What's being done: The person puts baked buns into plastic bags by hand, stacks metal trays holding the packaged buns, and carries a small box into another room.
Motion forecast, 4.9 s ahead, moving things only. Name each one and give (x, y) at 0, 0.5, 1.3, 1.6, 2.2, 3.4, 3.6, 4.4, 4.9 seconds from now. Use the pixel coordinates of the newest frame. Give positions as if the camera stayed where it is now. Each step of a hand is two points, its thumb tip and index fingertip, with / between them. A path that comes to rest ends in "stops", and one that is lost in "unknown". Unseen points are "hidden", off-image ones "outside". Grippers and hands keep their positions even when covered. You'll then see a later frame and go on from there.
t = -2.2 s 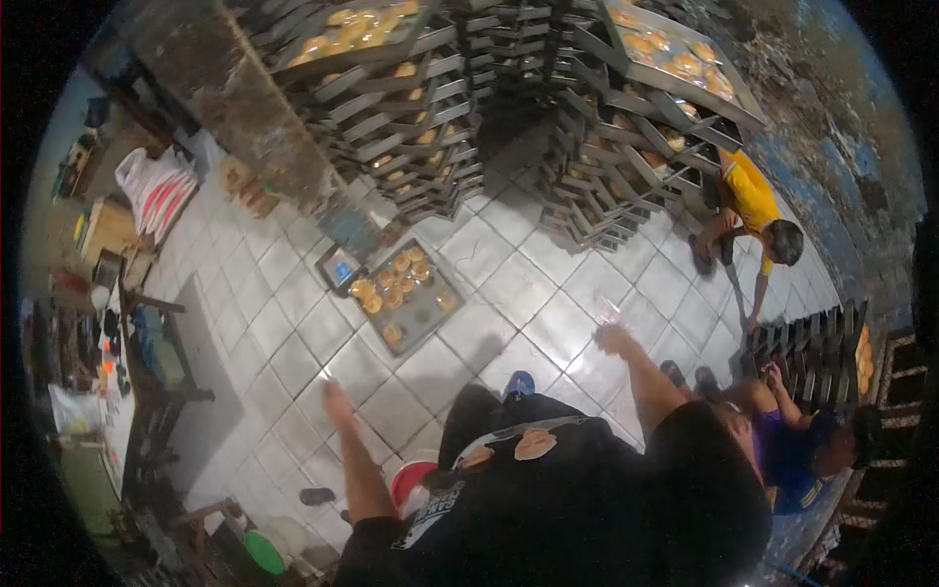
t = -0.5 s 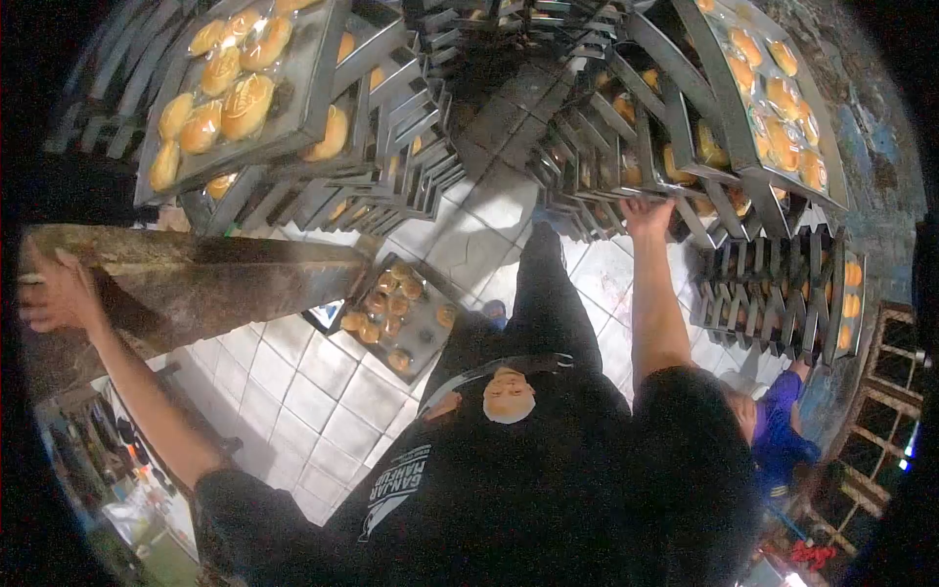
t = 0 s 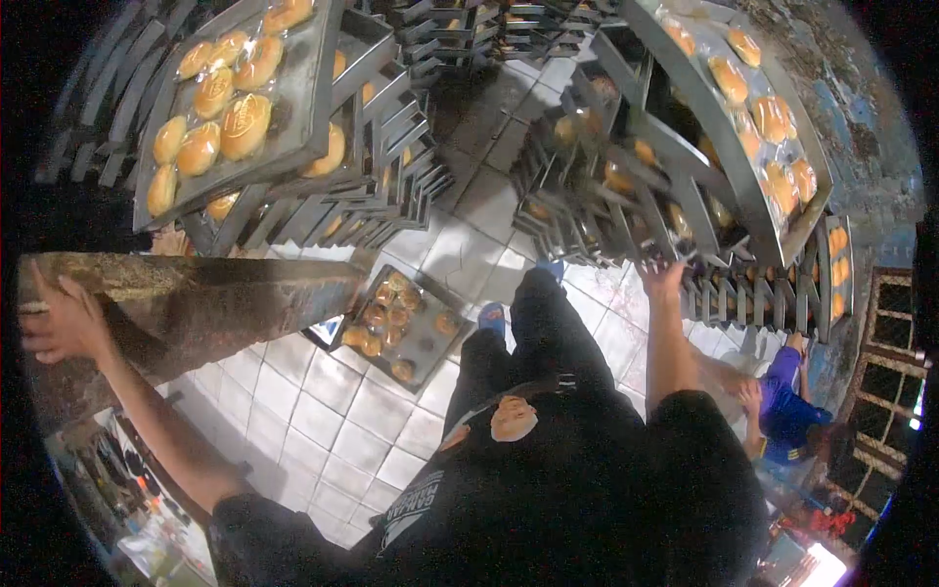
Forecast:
stack of metal trays with bagged buns: (682, 154) (685, 258) (693, 349) (685, 335) (677, 322) (732, 369) (715, 387) (725, 391) (731, 418)
left hand: (66, 269)/(40, 260) (61, 272)/(43, 282) (147, 289)/(92, 300) (494, 364)/(464, 343) (498, 426)/(475, 399) (764, 255)/(760, 253) (738, 292)/(739, 290) (717, 295)/(704, 293) (729, 374)/(717, 363)
right hand: (688, 251)/(663, 248) (692, 384)/(677, 373) (642, 446)/(637, 438) (646, 443)/(647, 432) (654, 443)/(655, 438) (545, 444)/(540, 441) (550, 417)/(543, 414) (584, 333)/(572, 332) (554, 354)/(545, 349)

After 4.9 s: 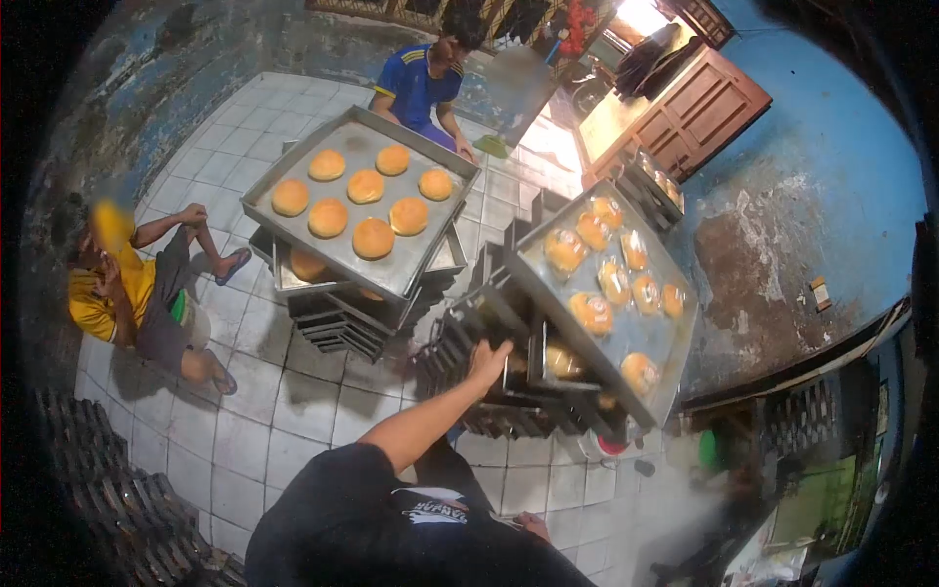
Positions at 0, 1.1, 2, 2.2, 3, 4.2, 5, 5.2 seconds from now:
stack of metal trays with bagged buns: (565, 330) (583, 251) (569, 196) (565, 170) (550, 153) (503, 100) (489, 99) (494, 94)
left hand: (511, 343)/(488, 342) (585, 288)/(564, 278) (591, 222)/(568, 217) (596, 198)/(575, 193) (591, 195)/(583, 193) (542, 109)/(530, 110) (522, 118)/(517, 119) (525, 105)/(515, 104)
right hand: (522, 511)/(516, 514) (604, 365)/(600, 366) (618, 339)/(614, 340) (618, 329)/(616, 329) (610, 254)/(609, 255) (579, 233)/(578, 239) (559, 165)/(556, 167) (569, 163)/(565, 165)

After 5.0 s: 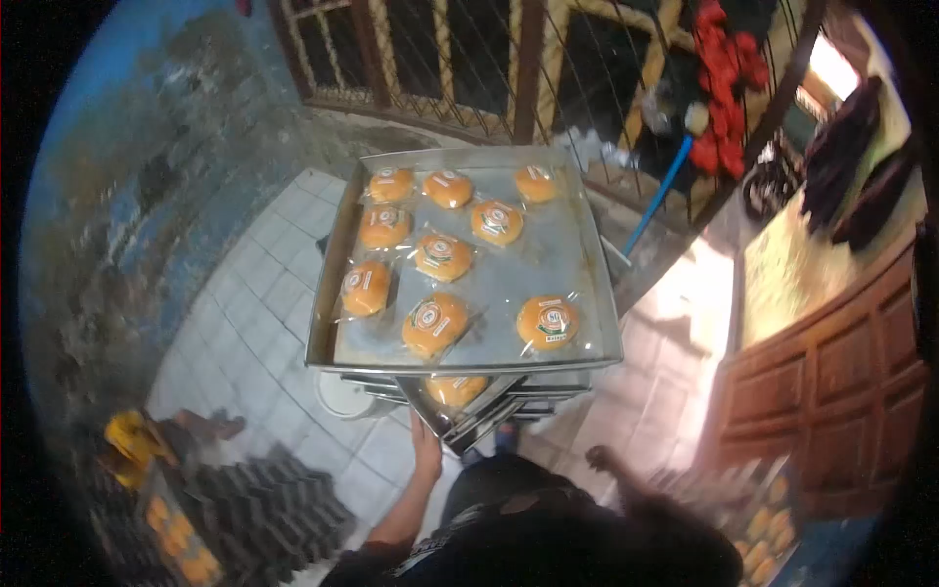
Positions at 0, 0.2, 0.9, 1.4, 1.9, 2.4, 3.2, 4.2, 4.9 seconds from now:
stack of metal trays with bagged buns: (458, 293) (467, 282) (479, 239) (470, 234) (470, 234) hidden hidden hidden hidden
left hand: (435, 420)/(435, 411) (433, 401)/(419, 383) (439, 357)/(431, 348) (431, 435)/(435, 442) (442, 550)/(447, 549) outside outside outside unknown
right hand: (588, 456)/(585, 453) (604, 465)/(598, 463) (582, 431)/(576, 430) (528, 369)/(529, 372) (430, 426)/(435, 422) (367, 535)/(367, 531) outside outside outside

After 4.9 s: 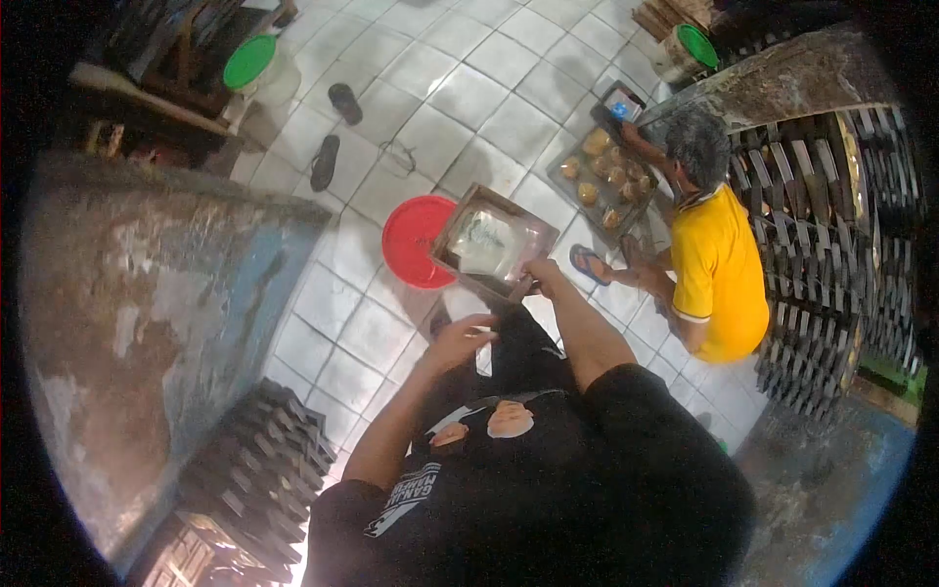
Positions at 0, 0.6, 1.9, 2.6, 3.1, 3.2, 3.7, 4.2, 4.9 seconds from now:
small cardboard box of plastic bags: (493, 244) (541, 124) outside outside outside outside outside outside outside
left hand: (493, 339)/(491, 318) (472, 149)/(471, 152) outside outside outside outside outside outside outside
right hand: (521, 267)/(521, 266) (566, 145)/(563, 145) outside outside outside outside outside outside outside

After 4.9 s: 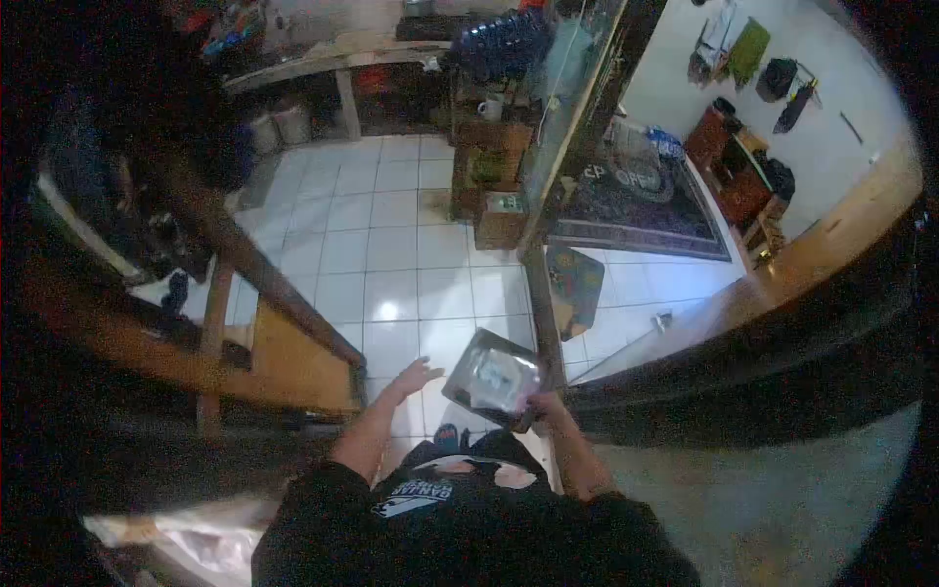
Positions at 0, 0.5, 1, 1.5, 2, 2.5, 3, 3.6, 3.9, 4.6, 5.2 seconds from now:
small cardboard box of plastic bags: (497, 380) (482, 240) (481, 177) (504, 180) (504, 160) (523, 168) (523, 168) (523, 168) (523, 168) hidden hidden
left hand: (441, 375)/(431, 362) (454, 269)/(445, 266) (460, 195)/(455, 195) (491, 190)/(489, 194) (494, 178)/(487, 173) (458, 179)/(463, 187) (547, 159)/(546, 151) (649, 70)/(643, 50) (642, 70)/(636, 52) (649, 368)/(679, 381) (529, 534)/(531, 530)
right hand: (526, 396)/(525, 399) (505, 266)/(507, 268) (560, 282)/(555, 291) (563, 218)/(559, 227) (560, 176)/(558, 186) (582, 228)/(577, 237) (528, 381)/(530, 381) (596, 317)/(595, 322) (565, 331)/(562, 331) (459, 429)/(455, 441) (406, 485)/(397, 484)

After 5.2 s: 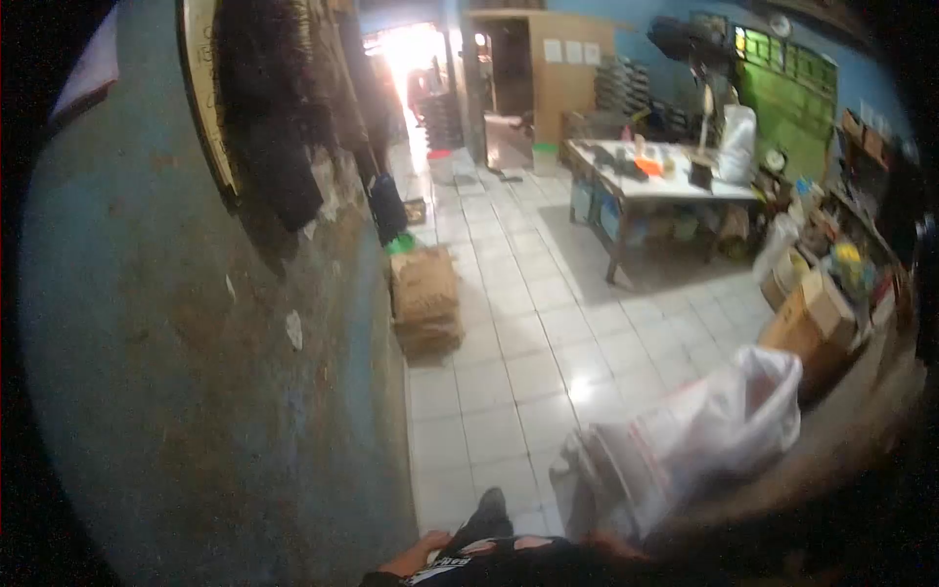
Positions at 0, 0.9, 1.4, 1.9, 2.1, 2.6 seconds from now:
left hand: (457, 534)/(454, 532) (516, 267)/(518, 275) (556, 164)/(562, 167) (540, 141)/(544, 144) (531, 125)/(535, 130) (491, 138)/(493, 139)
right hand: (578, 549)/(585, 543) (578, 303)/(579, 307) (549, 168)/(552, 171) (546, 149)/(546, 152) (523, 132)/(523, 136) (523, 157)/(524, 159)

